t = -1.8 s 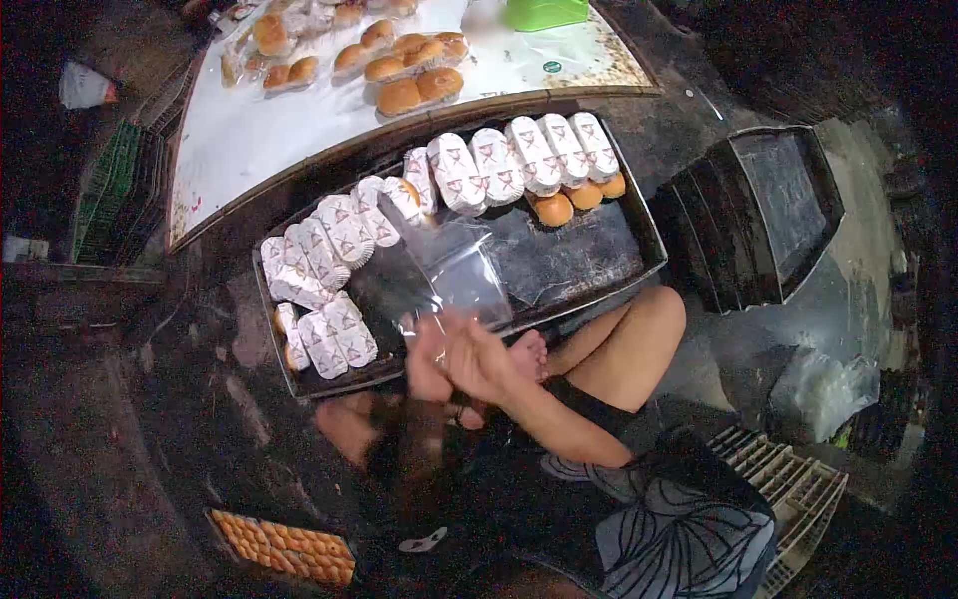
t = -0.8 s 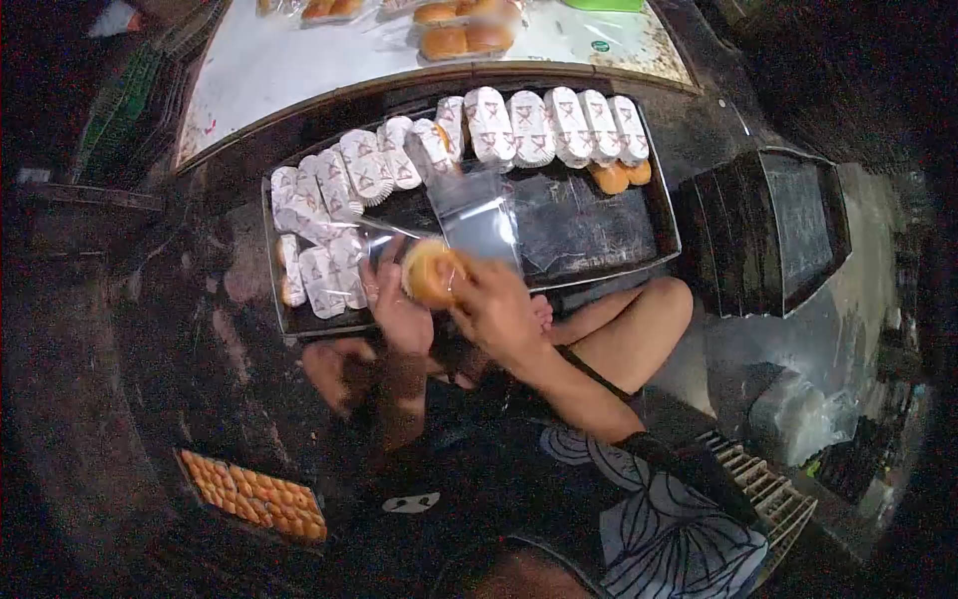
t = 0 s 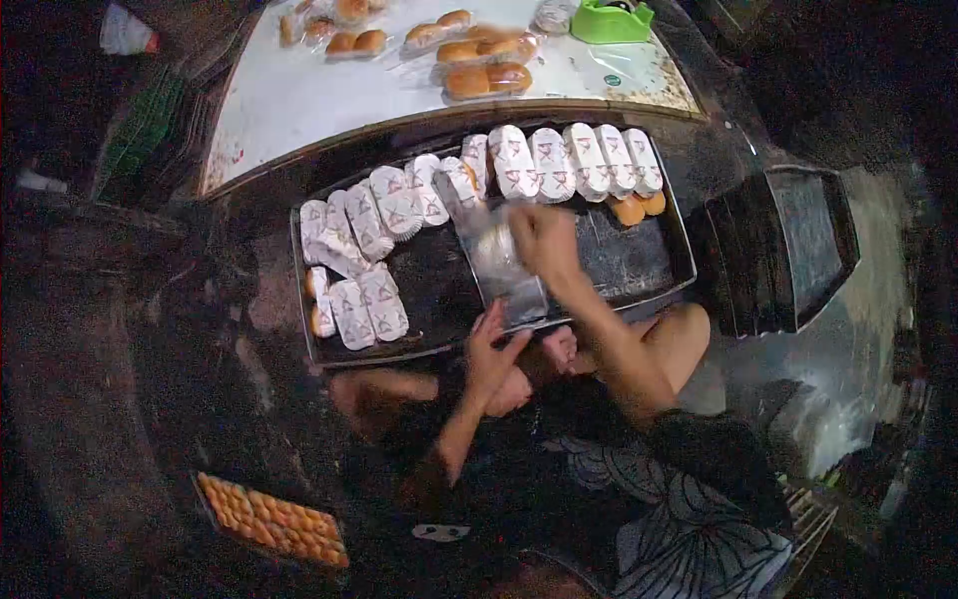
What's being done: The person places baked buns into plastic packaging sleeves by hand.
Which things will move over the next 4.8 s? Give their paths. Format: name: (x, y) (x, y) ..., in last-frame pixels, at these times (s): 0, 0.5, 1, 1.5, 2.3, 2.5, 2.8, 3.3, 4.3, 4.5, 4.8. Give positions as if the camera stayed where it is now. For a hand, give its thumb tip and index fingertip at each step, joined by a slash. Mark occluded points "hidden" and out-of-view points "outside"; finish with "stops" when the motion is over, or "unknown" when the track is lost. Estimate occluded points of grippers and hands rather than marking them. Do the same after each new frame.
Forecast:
golden double bun in paper liner: (513, 162) (513, 162) (513, 162) (598, 276) (447, 302) (466, 270) hidden hidden hidden hidden hidden
golden double bun in paper liner: (460, 183) (460, 183) (460, 183) (460, 183) (460, 183) (460, 183) (460, 183) (460, 183) (443, 353) (447, 353) (426, 325)
clear plastic sleeve: hidden (512, 292) (375, 292) (377, 294) (444, 300) (478, 273) hidden hidden hidden hidden hidden
clear plastic sleeve: hidden hidden hidden hidden hidden hidden (496, 290) (490, 271) (358, 306) (412, 304) (416, 314)
left hand: (513, 326)/(497, 301) (508, 337)/(506, 332) (376, 303)/(385, 285) (370, 315)/(380, 289) (451, 318)/(460, 304) (513, 337)/(507, 318) (494, 334)/(489, 336) (495, 316)/(484, 298) (409, 335)/(368, 300) (434, 336)/(414, 303) (408, 334)/(433, 310)
right hand: (507, 223)/(511, 224) (516, 335)/(515, 320) (429, 233)/(439, 216) (599, 266)/(588, 243) (477, 346)/(501, 295) (512, 260)/(513, 236) (497, 310)/(493, 283) (516, 280)/(499, 267) (439, 347)/(451, 316) (437, 337)/(467, 291) (450, 338)/(470, 293)

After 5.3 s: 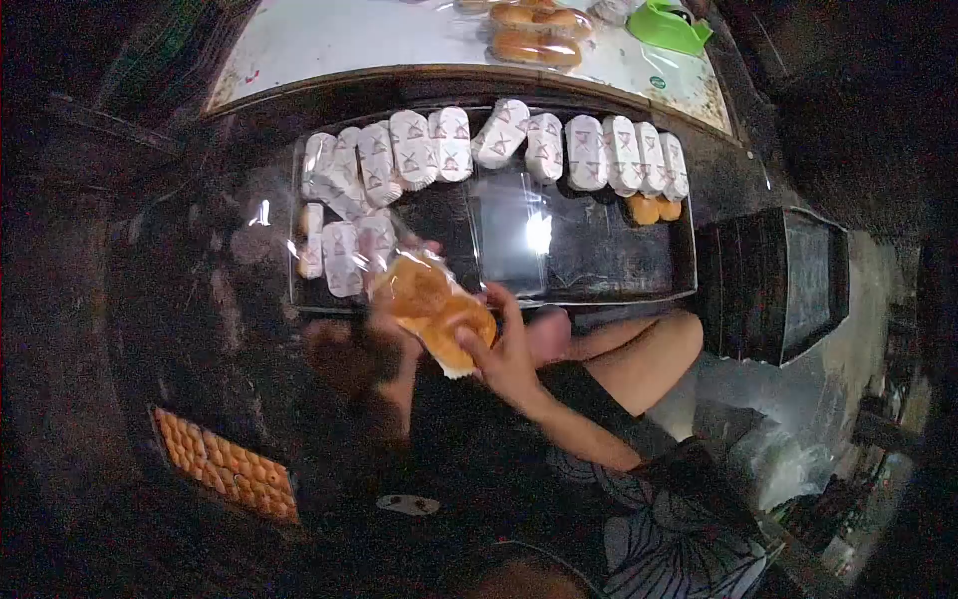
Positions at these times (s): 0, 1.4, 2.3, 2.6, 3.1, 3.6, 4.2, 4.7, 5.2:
golden double bun in paper liner: (587, 151) (587, 151) (493, 299) (496, 327) (444, 282) hidden hidden hidden hidden
clear plastic sleeve: hidden (453, 233) (428, 248) (446, 247) (442, 277) hidden hidden hidden hidden
clear plastic sleeve: hidden hidden hidden hidden hidden (479, 277) (472, 263) (513, 276) (457, 264)
left hand: (413, 283)/(422, 246) (459, 244)/(461, 222) (400, 262)/(411, 223) (476, 289)/(442, 240) (478, 304)/(480, 289) (477, 313)/(477, 304) (511, 306)/(510, 295) (516, 287)/(506, 262) (456, 266)/(460, 245)
right hand: (458, 318)/(485, 277) (505, 246)/(477, 233) (520, 300)/(512, 273) (488, 314)/(502, 309) (473, 295)/(493, 267) (478, 342)/(484, 328) (527, 303)/(519, 298) (530, 313)/(515, 286) (547, 298)/(548, 266)

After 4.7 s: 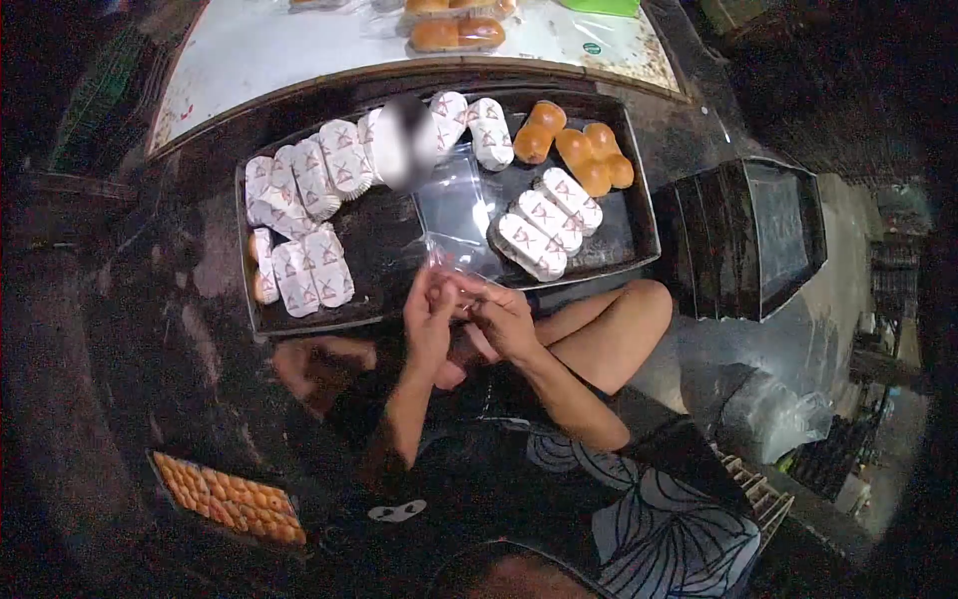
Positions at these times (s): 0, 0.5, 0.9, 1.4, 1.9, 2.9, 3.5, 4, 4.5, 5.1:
golden double bun in paper liner: (530, 246) (530, 246) (527, 241) (438, 322) (386, 259) hidden hidden hidden hidden hidden
golden double bun in paper liner: (549, 222) (549, 222) (549, 222) (549, 222) (549, 222) (549, 222) (519, 262) (456, 320) (387, 297) hidden
clear plastic sleeve: (451, 273) (394, 269) (361, 267) (370, 254) (387, 256) hidden hidden hidden hidden hidden
clear plastic sleeve: hidden hidden hidden hidden hidden (483, 261) (347, 267) (372, 257) (379, 285) hidden
left hand: (454, 284)/(442, 259) (392, 272)/(395, 250) (323, 273)/(351, 245) (345, 288)/(363, 248) (399, 304)/(414, 283) (480, 318)/(476, 300) (324, 272)/(347, 252) (398, 299)/(369, 252) (392, 303)/(399, 285) (441, 317)/(440, 310)
right hand: (474, 308)/(454, 282) (492, 289)/(488, 257) (540, 242)/(516, 236) (432, 316)/(448, 255) (416, 314)/(437, 264) (482, 266)/(464, 250) (534, 276)/(492, 250) (445, 322)/(464, 301) (437, 341)/(445, 284) (453, 330)/(463, 325)

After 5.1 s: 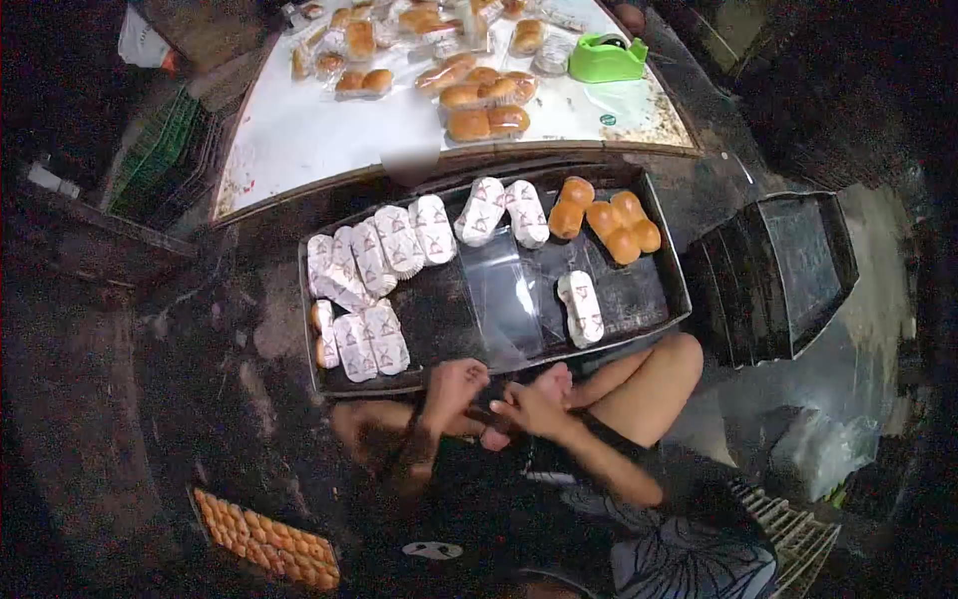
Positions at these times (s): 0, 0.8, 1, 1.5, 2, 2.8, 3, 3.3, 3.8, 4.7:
golden double bun in paper liner: (581, 308) (582, 292) (513, 356) (478, 387) (438, 330) (482, 117) hidden hidden hidden hidden
golden double bun in paper liner: (398, 241) (398, 241) (398, 241) (398, 241) (398, 241) (398, 241) (398, 241) (398, 241) (392, 231) (417, 346)
golden double bun in paper liner: (433, 229) (433, 229) (433, 229) (433, 229) (433, 229) (433, 229) (433, 229) (433, 229) (433, 229) (409, 300)
clear plastic sleeve: (501, 329) (435, 331) (413, 336) (465, 342) (435, 327) (479, 117) hidden hidden hidden hidden
clear plastic sleeve: hidden hidden hidden hidden hidden hidden (497, 327) (455, 339) (349, 362) (328, 350)
left hand: (488, 383)/(487, 377) (416, 343)/(426, 330) (397, 344)/(397, 323) (443, 362)/(442, 321) (443, 357)/(419, 333) (500, 376)/(503, 357) (479, 371)/(477, 361) (489, 353)/(483, 349) (327, 372)/(332, 357) (302, 373)/(311, 352)
right hand: (498, 394)/(508, 389) (570, 316)/(596, 286) (529, 354)/(520, 339) (475, 386)/(516, 332) (478, 354)/(492, 324) (461, 189)/(484, 146) (483, 395)/(490, 392) (490, 343)/(482, 340) (399, 264)/(371, 248) (443, 363)/(422, 342)

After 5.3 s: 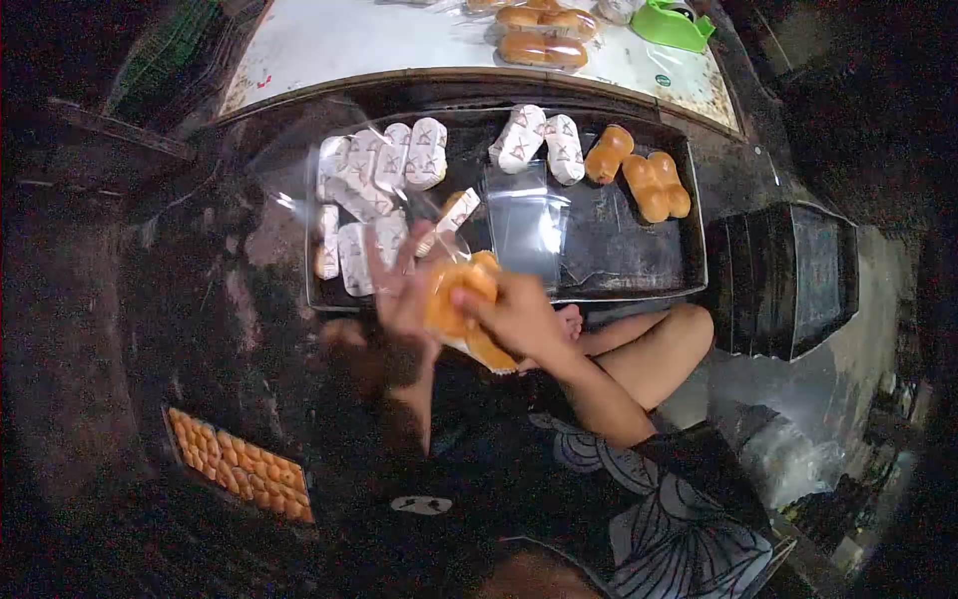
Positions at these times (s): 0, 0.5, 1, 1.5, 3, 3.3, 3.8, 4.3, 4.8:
golden double bun in paper liner: (470, 311) (440, 305) (534, 144) hidden hidden hidden hidden hidden hidden
golden double bun in paper liner: (482, 265) (482, 265) (482, 265) (482, 265) (461, 304) (442, 312) (534, 216) hidden hidden
clear plastic sleeve: (352, 202) (424, 289) (536, 147) hidden hidden hidden hidden hidden hidden
clear plastic sleeve: hidden hidden hidden (523, 253) (400, 259) (415, 294) (530, 222) hidden hidden
left hand: (406, 270)/(383, 227) (411, 286)/(445, 263) (528, 301)/(521, 271) (509, 304)/(507, 304) (423, 289)/(398, 253) (401, 288)/(432, 275) (525, 331)/(523, 305) (513, 297)/(517, 294) (525, 308)/(520, 299)
right hand: (456, 294)/(470, 291) (455, 319)/(485, 264) (556, 125)/(559, 117) (533, 350)/(536, 353) (449, 298)/(503, 245) (462, 334)/(512, 275) (537, 189)/(547, 178) (523, 341)/(526, 342) (527, 274)/(514, 269)

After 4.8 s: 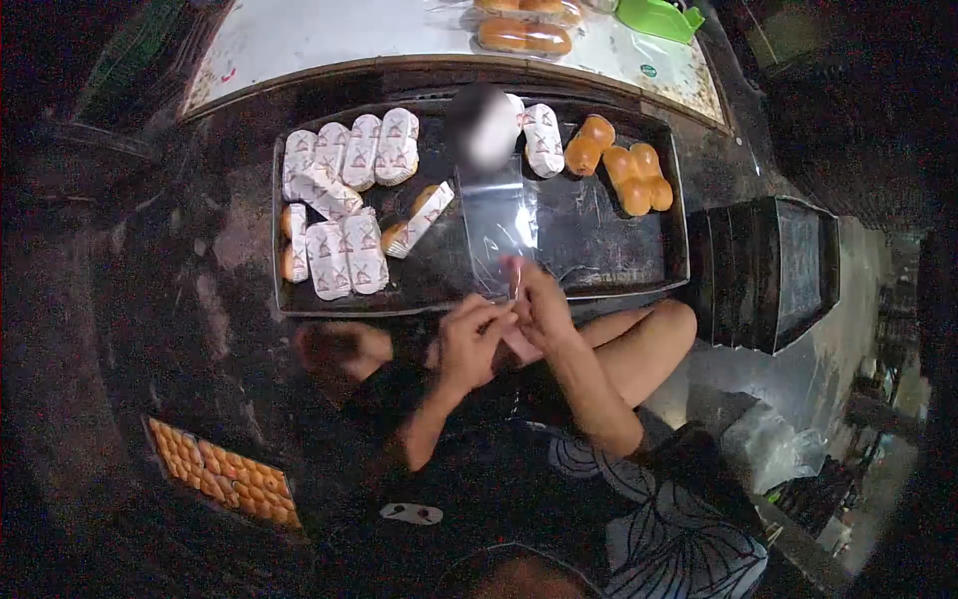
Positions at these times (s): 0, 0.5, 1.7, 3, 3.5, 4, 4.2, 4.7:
golden double bun in paper liner: (419, 219) (405, 217) (411, 294) hidden hidden hidden hidden hidden
golden double bun in paper liner: (495, 128) (495, 128) (495, 128) (495, 128) (564, 255) (480, 305) (474, 342) (433, 270)
clear plastic sleeve: (495, 262) (307, 277) (406, 282) hidden hidden hidden hidden hidden
clear plastic sleeve: hidden hidden hidden (425, 245) (352, 245) (385, 269) (374, 241) (427, 263)
left hand: (505, 314)/(499, 304) (294, 309)/(285, 276) (449, 334)/(437, 303) (406, 237)/(421, 221) (325, 257)/(344, 235) (423, 289)/(378, 238) (433, 292)/(379, 233) (436, 296)/(441, 276)
right hand: (507, 277)/(492, 270) (405, 217)/(426, 201) (453, 331)/(463, 290) (469, 240)/(447, 242) (574, 269)/(559, 255) (482, 307)/(501, 278) (469, 322)/(493, 279) (460, 310)/(481, 269)

